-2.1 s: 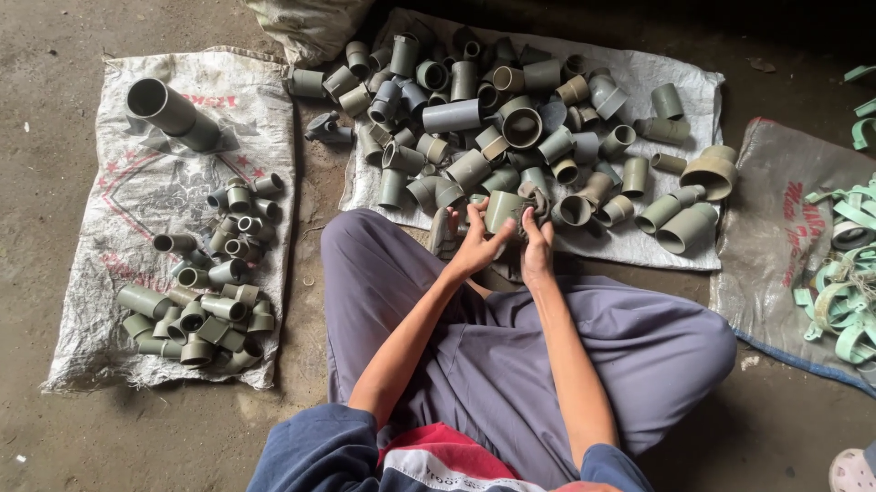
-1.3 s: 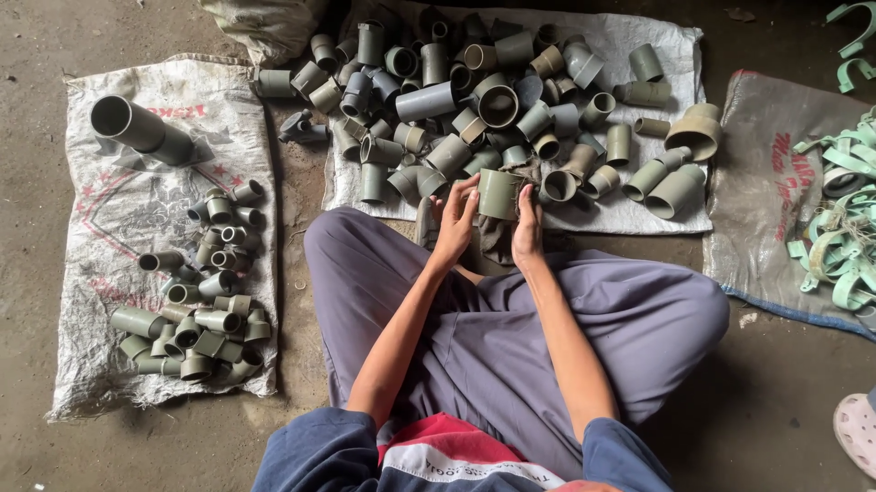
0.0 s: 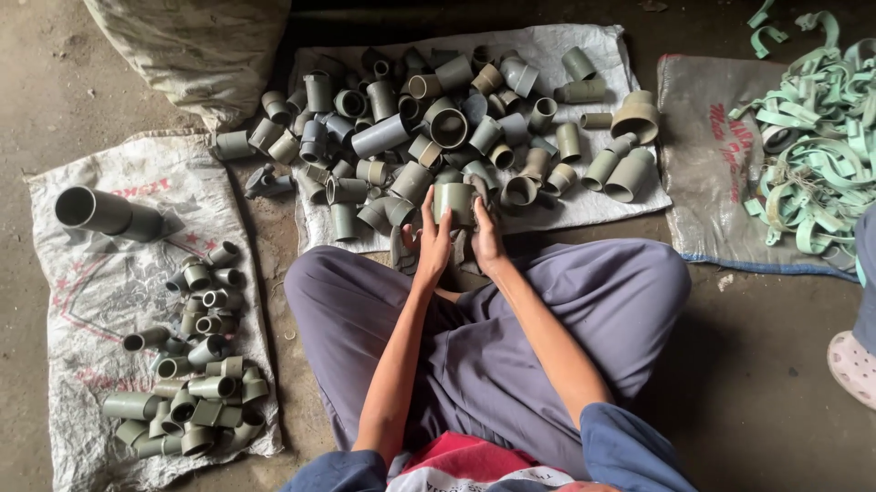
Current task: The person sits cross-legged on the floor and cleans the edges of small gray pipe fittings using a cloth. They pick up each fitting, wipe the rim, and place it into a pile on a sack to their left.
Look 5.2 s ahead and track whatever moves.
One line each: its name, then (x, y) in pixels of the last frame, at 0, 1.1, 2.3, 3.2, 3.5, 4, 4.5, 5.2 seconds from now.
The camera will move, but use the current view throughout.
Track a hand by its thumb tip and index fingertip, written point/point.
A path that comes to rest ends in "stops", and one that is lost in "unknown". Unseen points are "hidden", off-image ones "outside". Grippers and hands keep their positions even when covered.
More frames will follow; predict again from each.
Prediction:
gray-brown cloth: (472, 225) (481, 226) (485, 215) (478, 205) (469, 187) (464, 197) (495, 191) (500, 201)
left hand: (447, 209)/(433, 186) (462, 206)/(445, 183) (462, 215)/(452, 204) (448, 206)/(432, 188) (430, 202)/(422, 188) (438, 206)/(429, 192) (461, 222)/(449, 188) (427, 200)/(434, 184)
right hand: (471, 186)/(474, 176) (459, 190)/(476, 192) (485, 195)/(489, 190) (502, 187)/(490, 176) (476, 199)/(486, 163) (460, 197)/(466, 178) (489, 174)/(486, 183) (501, 186)/(515, 185)

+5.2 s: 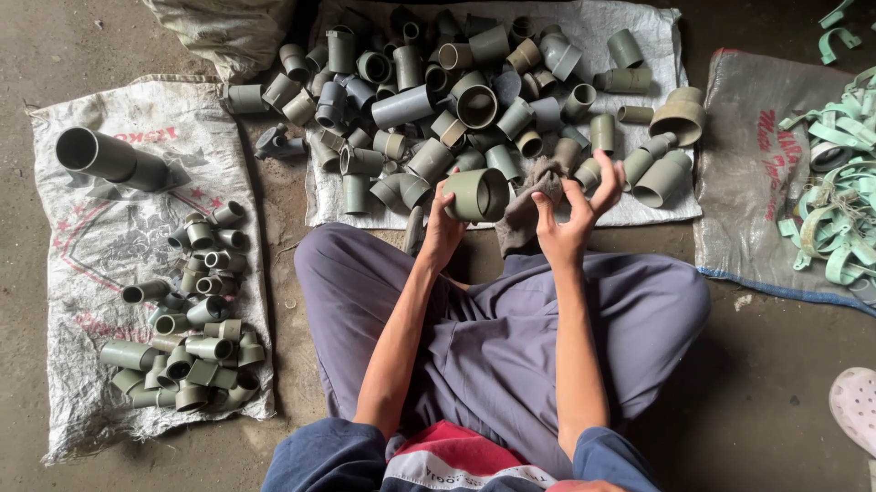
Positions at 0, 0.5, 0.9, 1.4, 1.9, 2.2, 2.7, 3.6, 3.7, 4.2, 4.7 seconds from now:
gray-brown cloth: (531, 202) (498, 223) (485, 231) (479, 245) (479, 240) (479, 246) (482, 244) (482, 258) stops
left hand: (452, 190)/(460, 172) (447, 191)/(433, 164) (462, 199)/(425, 168) (470, 203)/(432, 165) (458, 197)/(418, 161) (466, 197)/(441, 158) (479, 193)/(469, 179) (484, 212)/(461, 189) (487, 207)/(465, 189) (481, 210)/(457, 198) (488, 216)/(464, 202)
right hand: (535, 187)/(550, 187) (491, 207)/(490, 192) (488, 211)/(481, 211) (478, 224)/(476, 211) (480, 225)/(478, 220) (478, 222)/(478, 212) (483, 227)/(483, 225) (478, 237)/(480, 228) (481, 231)/(484, 226) (496, 227)/(487, 224) (477, 241)/(479, 221)

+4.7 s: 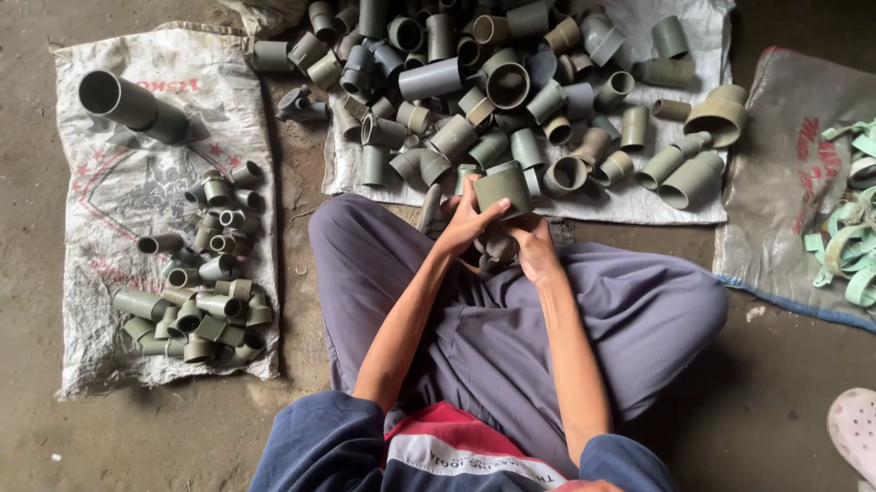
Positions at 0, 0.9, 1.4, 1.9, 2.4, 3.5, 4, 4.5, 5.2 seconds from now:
gray-green pipe coupling: (502, 191) (488, 180) (486, 183) (490, 183) (495, 183) (498, 184) (495, 179) (501, 177) (515, 185)
gray-brown cloth: (497, 243) (494, 237) (491, 233) (495, 233) (506, 233) (495, 237) (502, 232) (500, 237) (521, 229)
left hand: (509, 203)/(486, 186) (490, 178)/(471, 178) (497, 183)/(470, 178) (493, 182)/(470, 171) (493, 187)/(464, 161) (494, 182)/(474, 153) (489, 180)/(485, 173) (495, 176)/(485, 175) (510, 192)/(505, 164)
right hand: (494, 227)/(498, 207) (502, 212)/(499, 197) (493, 222)/(483, 215) (507, 203)/(506, 194) (523, 201)/(518, 192) (518, 215)/(509, 219) (522, 206)/(512, 193) (504, 214)/(498, 205) (535, 213)/(532, 221)

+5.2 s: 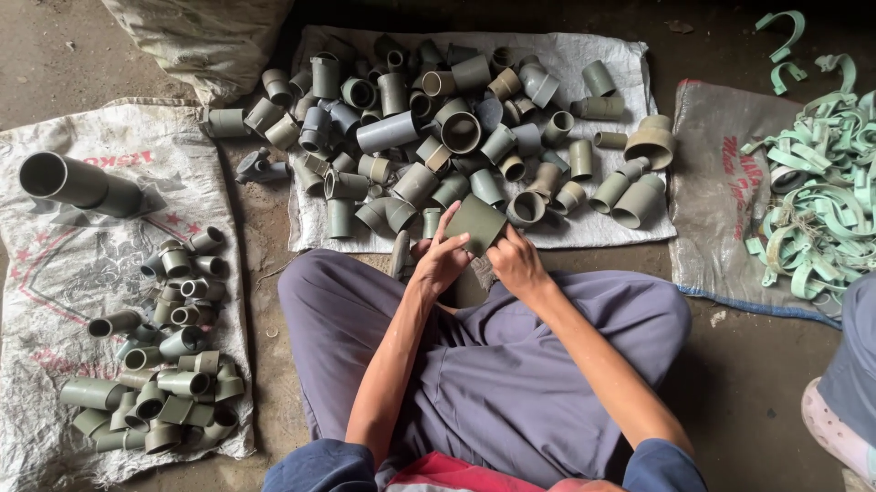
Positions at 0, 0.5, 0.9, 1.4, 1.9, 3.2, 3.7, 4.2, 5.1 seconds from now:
gray-green pipe coupling: (475, 224) (457, 226) (456, 227) (454, 239) (352, 261) (101, 251) (124, 243) stops
gray-brown cloth: (486, 265) (478, 261) (468, 270) (463, 292) (418, 286) (486, 262) (499, 264) (510, 266) (527, 214)
dark gray-green pipe coupling: (60, 179) (60, 179) (60, 179) (60, 179) (60, 179) (60, 179) (56, 186) (24, 242) (67, 244)
left hand: (470, 232)/(462, 206) (466, 223)/(451, 215) (473, 233)/(452, 218) (468, 248)/(454, 224) (356, 256)/(349, 248) (116, 233)/(63, 265) (112, 208)/(47, 171) (56, 237)/(43, 243) (201, 298)/(205, 330)
right hand: (497, 249)/(496, 256) (485, 231)/(478, 237) (465, 253)/(467, 257) (460, 269)/(455, 263) (429, 277)/(410, 267) (506, 238)/(497, 221) unknown

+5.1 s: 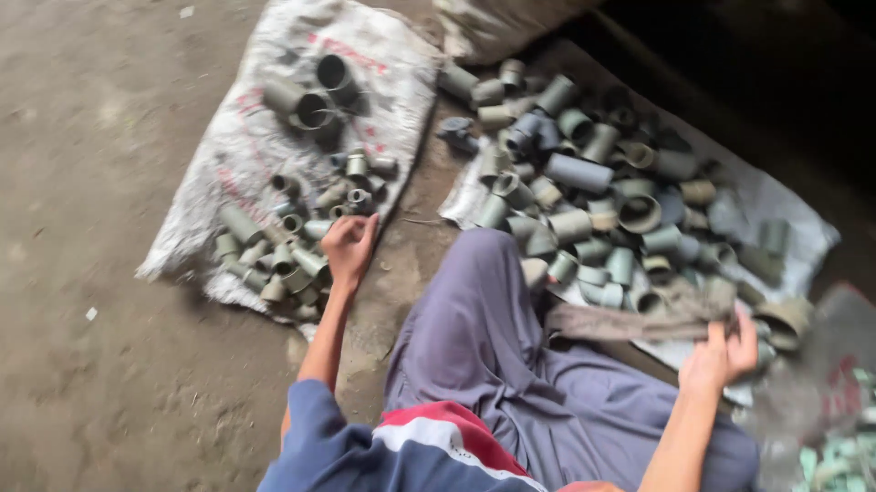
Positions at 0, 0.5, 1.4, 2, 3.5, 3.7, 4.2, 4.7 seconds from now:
gray-brown cloth: (657, 317) (651, 313) (655, 307) (644, 313) (625, 312) (622, 310) (627, 317) (624, 334)
light gray pipe coupling: (569, 225) (569, 225) (588, 211) (591, 234) (608, 289) (606, 288) (607, 296) (613, 317)
left hand: (376, 216)/(365, 242) (539, 184)/(546, 160) (593, 230)/(573, 201) (582, 223)/(583, 240) (612, 295)/(591, 250) (616, 300)/(605, 262) (611, 293)/(611, 269) (630, 312)/(610, 287)
right hand: (713, 314)/(739, 303) (703, 305)/(703, 297) (706, 294)/(707, 289) (713, 314)/(710, 304) (633, 303)/(633, 295) (614, 299)/(625, 297) (629, 301)/(629, 303) (638, 310)/(642, 311)

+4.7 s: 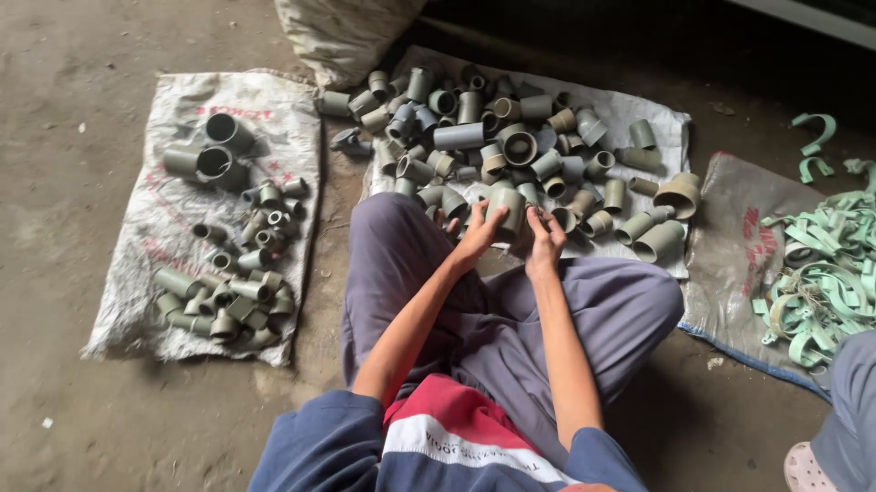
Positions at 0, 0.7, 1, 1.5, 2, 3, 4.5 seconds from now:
gray-brown cloth: (528, 232) (520, 237) (531, 225) (537, 197) (540, 180) (567, 141) (604, 167)
light gray pipe coupling: (505, 215) (507, 198) (511, 191) (509, 154) (520, 130) (541, 112) (578, 145)
left hand: (513, 202)/(500, 198) (507, 188)/(490, 181) (531, 193)/(498, 174) (534, 159)/(495, 141) (528, 132)/(499, 114) (538, 106)/(528, 99) (567, 140)/(565, 134)
right hand: (528, 206)/(533, 206) (532, 196)/(540, 194) (541, 189)/(546, 186) (538, 139)/(542, 131) (546, 115)/(546, 109) (559, 83)/(555, 77) (613, 139)/(613, 136)

